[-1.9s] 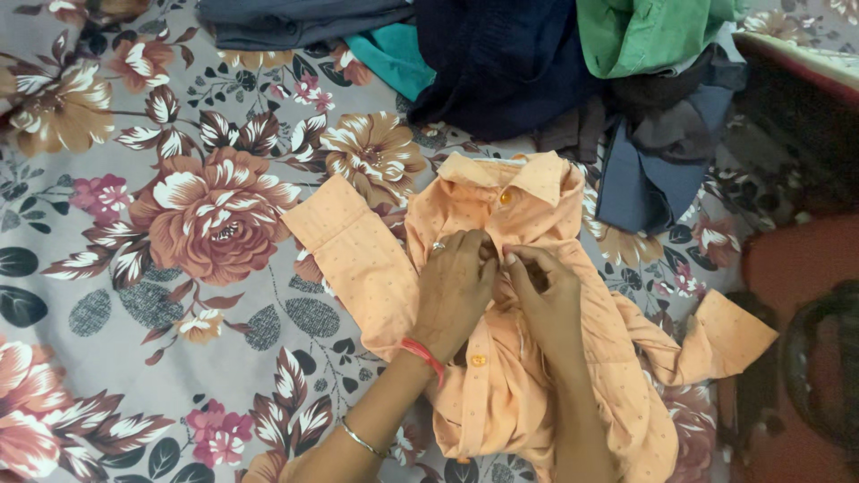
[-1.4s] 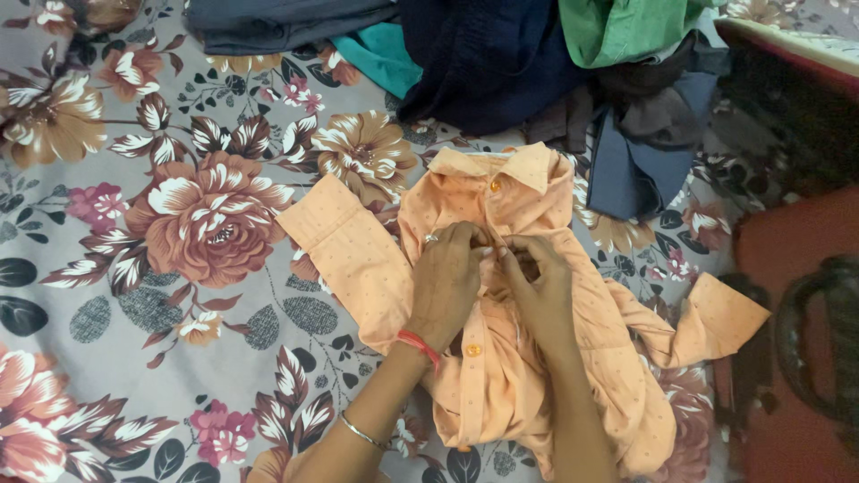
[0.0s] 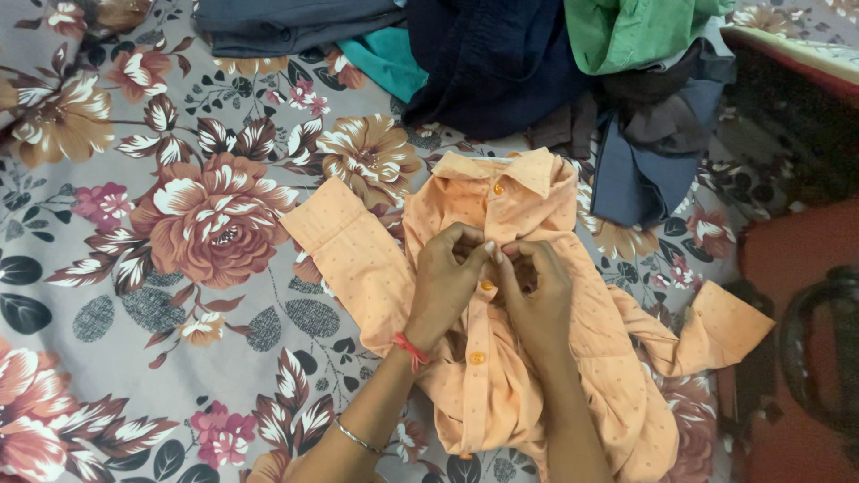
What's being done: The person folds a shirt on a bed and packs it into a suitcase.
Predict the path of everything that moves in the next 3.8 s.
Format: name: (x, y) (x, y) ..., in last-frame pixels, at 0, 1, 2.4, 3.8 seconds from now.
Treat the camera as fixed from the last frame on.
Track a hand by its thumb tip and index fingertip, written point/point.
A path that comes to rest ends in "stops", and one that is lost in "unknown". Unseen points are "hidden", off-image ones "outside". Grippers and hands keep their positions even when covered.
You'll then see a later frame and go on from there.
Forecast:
left hand: (491, 242)/(490, 242) (502, 245)/(485, 254) (491, 254)/(486, 263) (498, 259)/(494, 232)
right hand: (499, 257)/(504, 252) (506, 258)/(512, 252) (499, 265)/(506, 257) (519, 293)/(540, 272)

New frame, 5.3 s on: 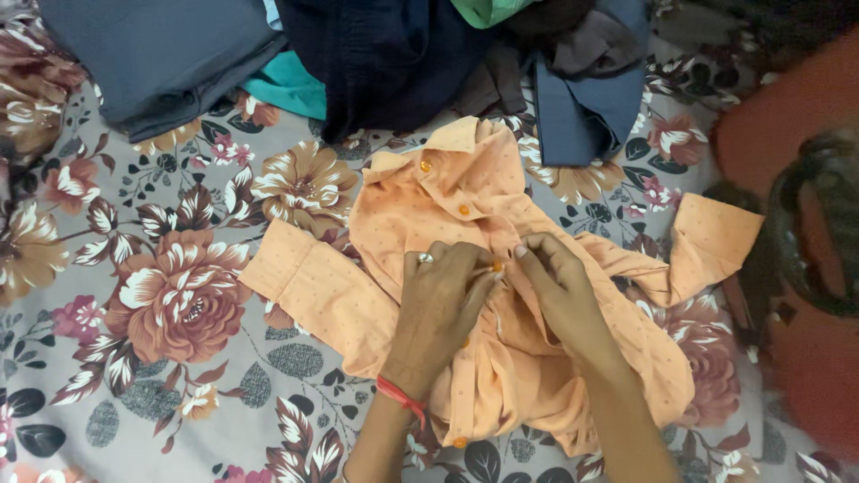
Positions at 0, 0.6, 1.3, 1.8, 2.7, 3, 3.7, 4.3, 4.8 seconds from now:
peach button-up shirt: (507, 291) (510, 289) (512, 290) (505, 290) (487, 288) (483, 289) stops
left hand: (496, 280)/(492, 265) (497, 269)/(489, 262) (498, 272)/(493, 266) (486, 274)/(482, 270) (480, 261)/(468, 270) (478, 259)/(468, 269) (478, 261)/(469, 272) (477, 265)/(473, 274) (479, 261)/(476, 267)
right hand: (519, 253)/(511, 259) (514, 256)/(506, 262) (522, 256)/(510, 257) (502, 270)/(504, 264) (487, 278)/(499, 268) (490, 275)/(500, 268) stops

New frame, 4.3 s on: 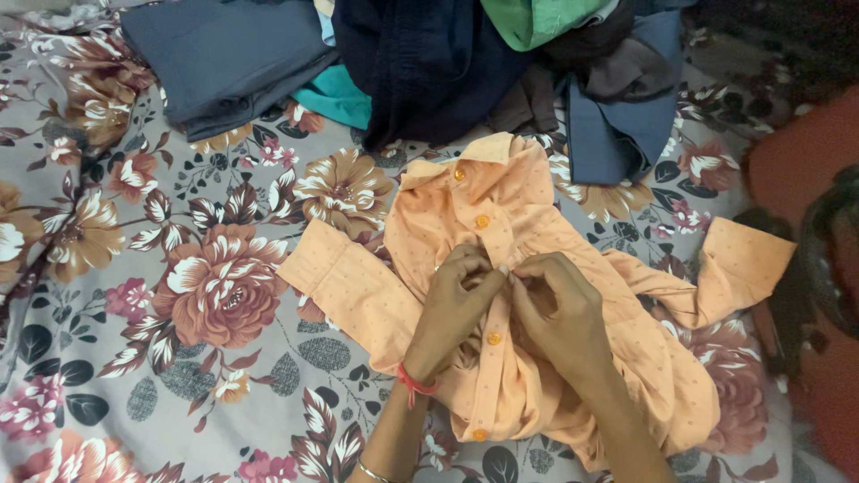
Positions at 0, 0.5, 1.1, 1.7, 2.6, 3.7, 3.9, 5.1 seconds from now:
peach button-up shirt: (505, 295) (503, 294) (518, 298) (520, 296) (513, 292) (531, 294) stops
left hand: (502, 272)/(497, 282) (504, 269)/(501, 275) (516, 276)/(505, 281) (516, 273)/(505, 263) (496, 282)/(481, 264) (523, 295)/(515, 282) (525, 293)/(518, 278) (523, 298)/(518, 286)
right hand: (517, 284)/(523, 272) (518, 282)/(523, 273) (535, 274)/(531, 263) (545, 264)/(535, 255) (521, 294)/(535, 283) (542, 283)/(535, 284) (542, 284)/(533, 286) (541, 295)/(532, 295)

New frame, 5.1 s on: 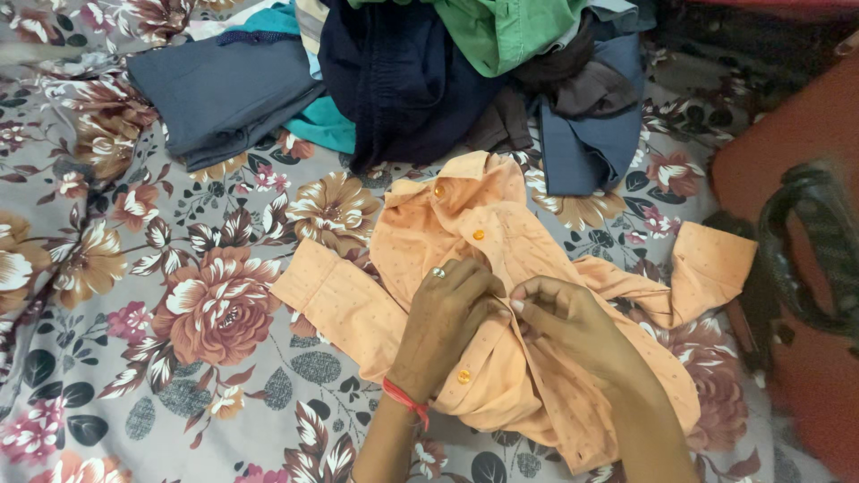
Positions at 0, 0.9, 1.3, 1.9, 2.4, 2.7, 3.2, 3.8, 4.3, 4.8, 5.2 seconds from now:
peach button-up shirt: (510, 306) (510, 306) (509, 306) (511, 306) (517, 304) (508, 305) (491, 296) (498, 285) (503, 284) stops
left hand: (499, 308)/(494, 297) (500, 302)/(500, 284) (499, 298)/(505, 283) (499, 303)/(508, 289) (505, 304)/(500, 290) (498, 293)/(490, 258) (481, 256)/(475, 232) (458, 277)/(440, 266) (474, 311)/(469, 315) (491, 293)/(485, 299) (494, 288)/(491, 293)
right hand: (519, 306)/(511, 306) (521, 297)/(515, 298) (520, 299)/(511, 292) (526, 291)/(516, 308) (530, 286)/(522, 294) (531, 297)/(525, 297) (499, 324)/(517, 298) (523, 286)/(533, 266) (528, 296)/(523, 291) (527, 304)/(519, 295) (520, 306)/(514, 295)

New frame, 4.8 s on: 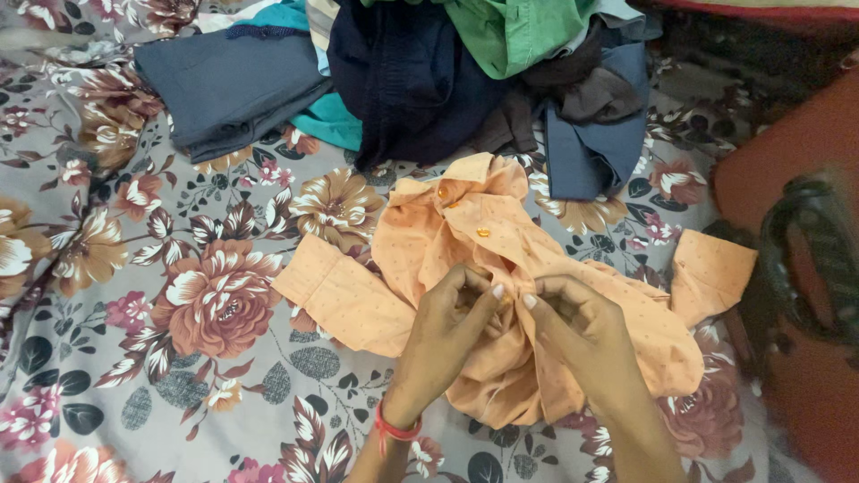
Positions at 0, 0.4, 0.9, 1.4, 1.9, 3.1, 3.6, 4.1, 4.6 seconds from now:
left hand: (498, 293)/(491, 299) (501, 288)/(498, 293) (504, 288)/(495, 293) (500, 289)/(501, 296) (504, 293)/(498, 303) (502, 298)/(497, 304) (506, 297)/(498, 305) (500, 288)/(496, 292) (467, 247)/(475, 244)
right hand: (532, 305)/(524, 296) (525, 307)/(519, 296) (533, 303)/(517, 294) (516, 309)/(518, 304) (516, 308)/(522, 294) (519, 306)/(516, 298) (521, 296)/(516, 290) (527, 293)/(523, 286) (509, 317)/(537, 271)

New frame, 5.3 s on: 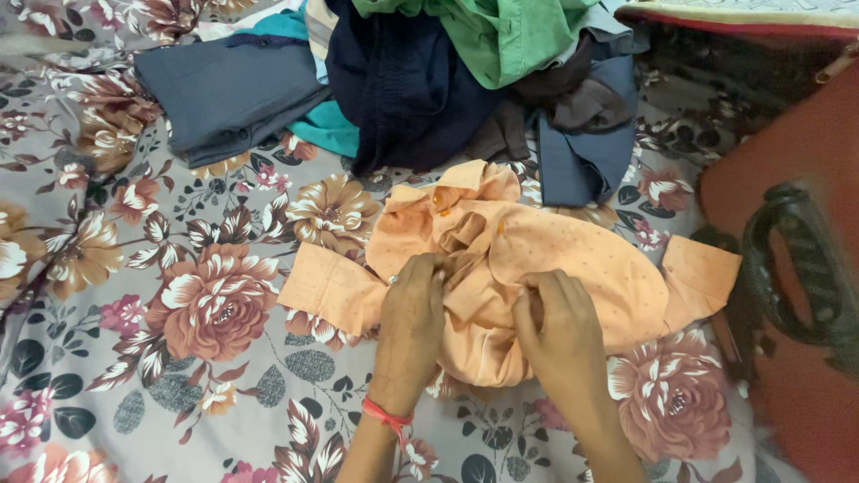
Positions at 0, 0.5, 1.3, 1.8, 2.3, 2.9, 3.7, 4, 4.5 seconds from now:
left hand: (443, 277)/(444, 266) (469, 289)/(455, 285) (502, 300)/(489, 301) (504, 298)/(490, 297) (504, 304)/(488, 302) (504, 295)/(497, 297) (497, 286)/(493, 301) (495, 293)/(488, 302) (493, 300)/(486, 311)
right hand: (519, 297)/(525, 282) (520, 300)/(521, 299) (521, 297)/(508, 291) (525, 293)/(509, 291) (516, 304)/(510, 300) (511, 308)/(519, 297) (510, 306)/(516, 293) (509, 310)/(513, 296) (507, 310)/(510, 303)

